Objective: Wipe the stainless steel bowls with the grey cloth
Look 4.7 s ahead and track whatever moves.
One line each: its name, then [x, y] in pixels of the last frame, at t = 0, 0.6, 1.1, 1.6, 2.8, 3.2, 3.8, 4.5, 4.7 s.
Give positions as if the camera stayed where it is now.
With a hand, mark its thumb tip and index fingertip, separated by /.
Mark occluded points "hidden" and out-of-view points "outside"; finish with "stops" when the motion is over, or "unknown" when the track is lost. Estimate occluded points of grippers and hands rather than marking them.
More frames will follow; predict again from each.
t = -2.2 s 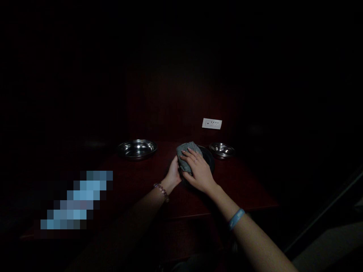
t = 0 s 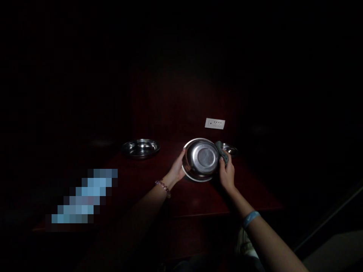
grey cloth: [222, 153] [198, 147] [194, 155] [206, 151] [203, 154] [196, 151] [206, 151] [204, 157] [204, 150]
medium steel bowl: [201, 159] [195, 164] [195, 159] hidden [193, 157] stops
right hand: [222, 159]/[222, 150] [198, 162]/[194, 148] [198, 173]/[191, 159] [204, 166]/[203, 151] [204, 172]/[198, 157] [194, 169]/[190, 154] [207, 163]/[205, 150] [205, 170]/[198, 160] [203, 163]/[200, 150]

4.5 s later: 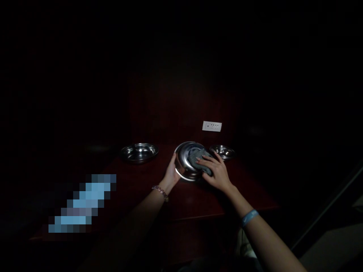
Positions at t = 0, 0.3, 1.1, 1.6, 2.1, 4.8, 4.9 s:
grey cloth: [201, 160] [201, 153] [200, 158] [200, 159] [194, 163] [246, 181] [246, 181]
medium steel bowl: [191, 161] [192, 162] [193, 160] [196, 164] [192, 161] [205, 171] [205, 171]
right hand: [203, 172]/[196, 163] [201, 166]/[198, 153] [211, 151]/[209, 145] [205, 155]/[206, 147] [193, 174]/[187, 160] [233, 152]/[231, 156] [233, 152]/[230, 156]

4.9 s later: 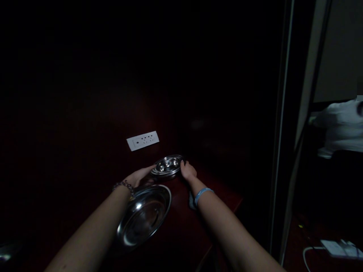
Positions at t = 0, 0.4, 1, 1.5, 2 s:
stack of steel bowls: [168, 165] [171, 164] [114, 185] [98, 244] [93, 255]
right hand: [183, 161]/[185, 165] [182, 160]/[183, 164] [172, 159]/[170, 163] [176, 183]/[173, 185] [172, 191]/[173, 189]

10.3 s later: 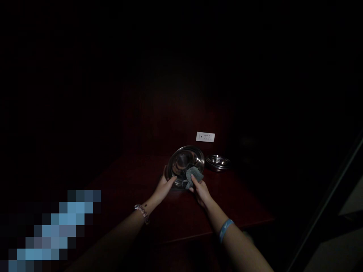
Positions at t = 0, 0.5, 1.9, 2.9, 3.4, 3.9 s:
left hand: [177, 174]/[175, 167] [183, 179]/[185, 176] [175, 171]/[175, 165] [169, 168]/[172, 166] [182, 176]/[185, 175] [173, 169]/[173, 166]

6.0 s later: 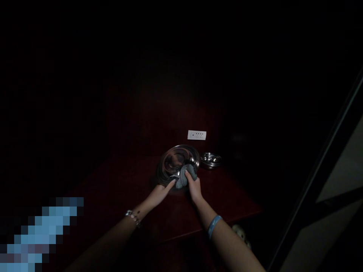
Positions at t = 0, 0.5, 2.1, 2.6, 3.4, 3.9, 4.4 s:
left hand: [176, 181]/[177, 177] [166, 173]/[168, 170] [169, 179]/[166, 167] [173, 180]/[174, 174] [171, 177]/[171, 172] stops
right hand: [186, 172]/[185, 170] [188, 172]/[187, 170] [186, 172]/[185, 173] [186, 171]/[183, 179] [188, 171]/[185, 176] [182, 175]/[180, 174] [182, 173]/[179, 175]

